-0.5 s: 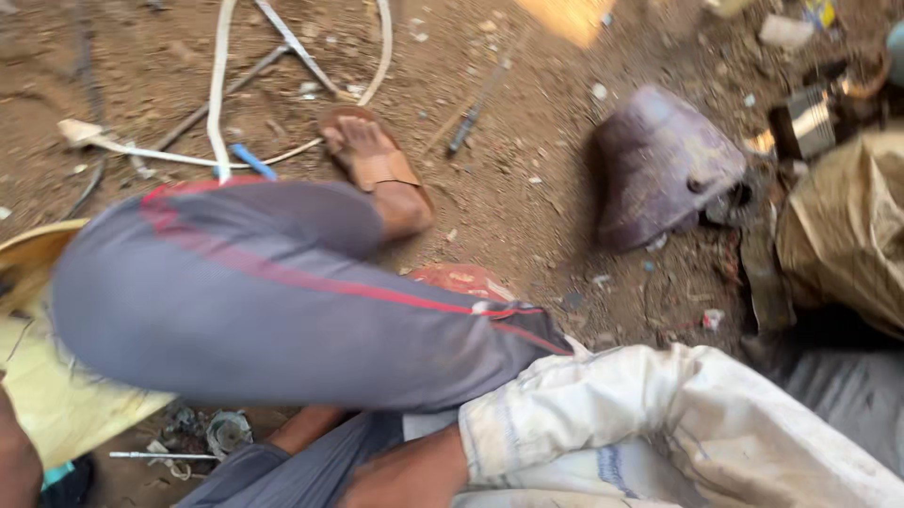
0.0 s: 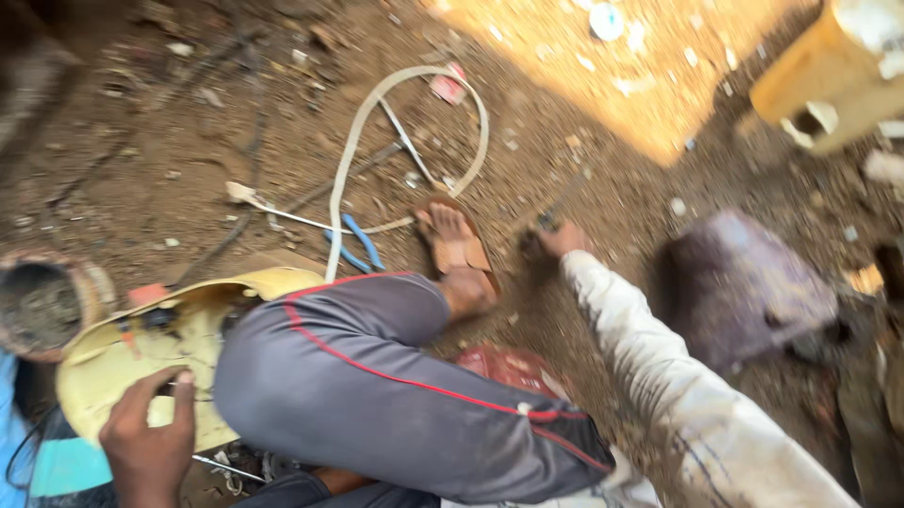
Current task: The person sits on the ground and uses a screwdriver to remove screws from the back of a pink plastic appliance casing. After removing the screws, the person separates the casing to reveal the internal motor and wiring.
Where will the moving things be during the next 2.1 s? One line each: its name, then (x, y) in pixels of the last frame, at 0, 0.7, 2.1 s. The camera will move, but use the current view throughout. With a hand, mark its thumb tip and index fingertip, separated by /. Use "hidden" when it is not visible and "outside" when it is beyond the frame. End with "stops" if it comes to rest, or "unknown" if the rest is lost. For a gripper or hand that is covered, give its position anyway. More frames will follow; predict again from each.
dark-handled screwdriver: (547, 223) (791, 196) (547, 140)
cream plastic appliance casing with motor: (184, 353) (423, 200) (471, 163)
left hand: (180, 382)/(171, 379) (331, 132)/(302, 118) (421, 65)/(409, 63)
right hand: (526, 223)/(552, 226) (793, 247)/(761, 239) (552, 161)/(577, 174)

